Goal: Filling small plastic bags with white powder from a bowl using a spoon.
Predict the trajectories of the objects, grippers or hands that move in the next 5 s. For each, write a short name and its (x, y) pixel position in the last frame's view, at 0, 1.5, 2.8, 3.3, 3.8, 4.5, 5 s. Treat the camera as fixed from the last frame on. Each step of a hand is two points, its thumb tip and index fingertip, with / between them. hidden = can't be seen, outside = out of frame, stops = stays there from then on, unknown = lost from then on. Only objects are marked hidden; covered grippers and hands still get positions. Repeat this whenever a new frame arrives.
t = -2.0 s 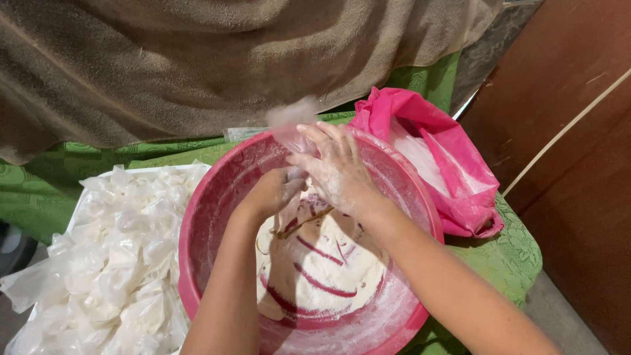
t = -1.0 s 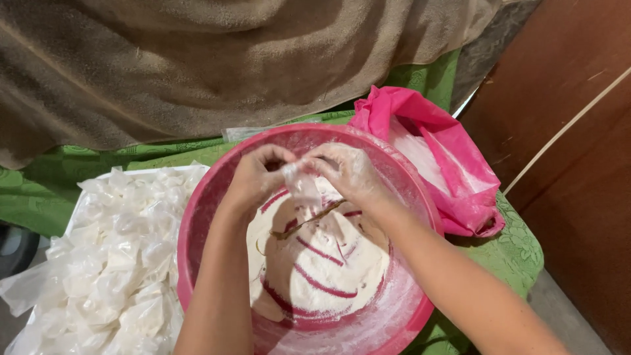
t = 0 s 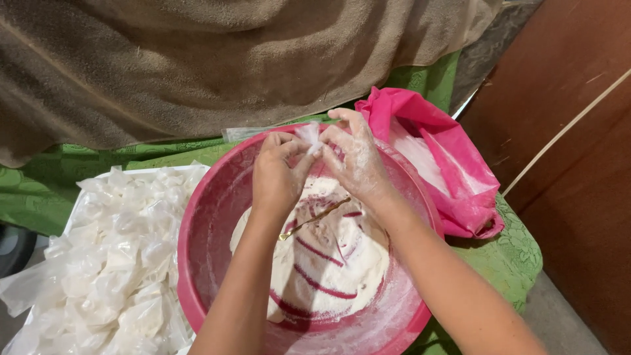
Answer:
small clear plastic bag: hidden (394, 131) (303, 194) (311, 162) (300, 177) (309, 169) (285, 163)
left hand: (317, 155)/(311, 152) (271, 162)/(288, 172) (318, 172)/(314, 147) (298, 157)/(302, 160) (307, 163)/(306, 168) (283, 163)/(282, 160) (279, 151)/(285, 164)
right hand: (326, 148)/(323, 143) (345, 164)/(338, 153) (328, 140)/(328, 128) (348, 132)/(333, 137) (316, 170)/(314, 174) (352, 140)/(344, 145) (318, 172)/(317, 166)

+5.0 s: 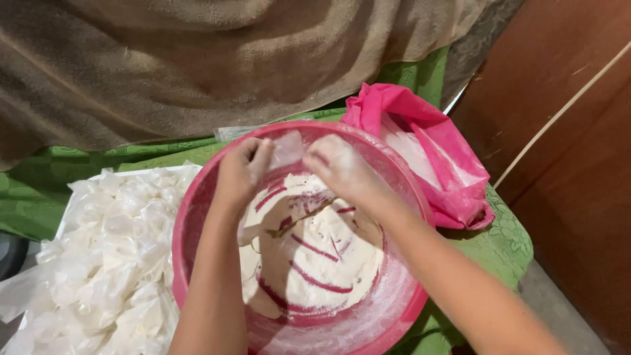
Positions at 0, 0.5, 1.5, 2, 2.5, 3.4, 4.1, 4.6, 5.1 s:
small clear plastic bag: (276, 160) (240, 166) (219, 174) (224, 180) (235, 198) (255, 200) (254, 189) (240, 175) (249, 173)
gold metal spoon: (302, 217) (302, 217) (289, 194) (282, 188) (331, 139) (325, 145) (335, 127) (314, 202) (302, 234)
left hand: (269, 148)/(276, 161) (234, 148)/(244, 158) (207, 152)/(218, 163) (211, 150)/(225, 167) (236, 160)/(243, 184) (285, 206)/(276, 199) (279, 195)/(274, 183) (266, 165)/(258, 155) (276, 168)/(266, 159)
right hand: (309, 168)/(308, 163) (327, 212)/(323, 194) (322, 177)/(319, 179) (307, 155)/(297, 161) (384, 100)/(371, 103) (379, 96)/(355, 112) (404, 89)/(381, 98) (331, 154)/(330, 148) (266, 155)/(270, 143)

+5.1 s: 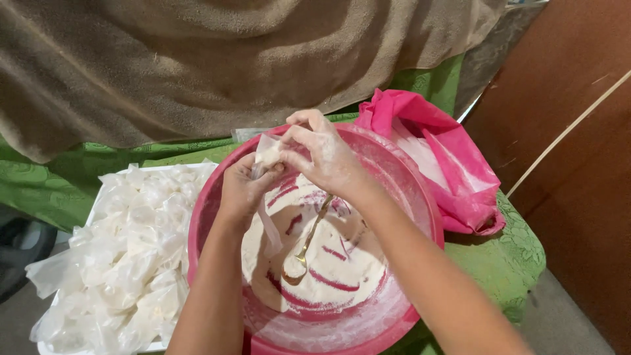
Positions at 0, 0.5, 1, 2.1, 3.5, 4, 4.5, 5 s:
small clear plastic bag: (264, 173) (295, 176) (283, 180) (287, 180) (313, 153) (272, 177) (287, 175) (288, 161)
left hand: (290, 169)/(280, 161) (310, 204)/(303, 186) (276, 151)/(276, 160) (301, 154)/(306, 180) (293, 192)/(285, 191) (267, 160)/(264, 162) (285, 178)/(284, 161) (287, 166)/(286, 161)
right hand: (281, 156)/(285, 145) (300, 139)/(296, 138) (293, 155)/(288, 128) (293, 149)/(295, 149) (306, 154)/(304, 147) (296, 202)/(292, 196) (290, 165)/(289, 156) (289, 171)/(290, 165)

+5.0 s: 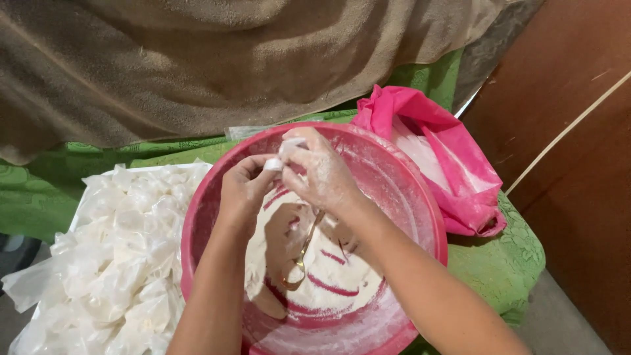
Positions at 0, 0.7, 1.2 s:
small clear plastic bag: (281, 160) (266, 156) (108, 193)
left hand: (280, 165)/(279, 160) (275, 154)/(277, 165) (100, 198)/(98, 202)
right hand: (283, 171)/(284, 164) (282, 157)/(286, 154) (415, 118)/(417, 121)

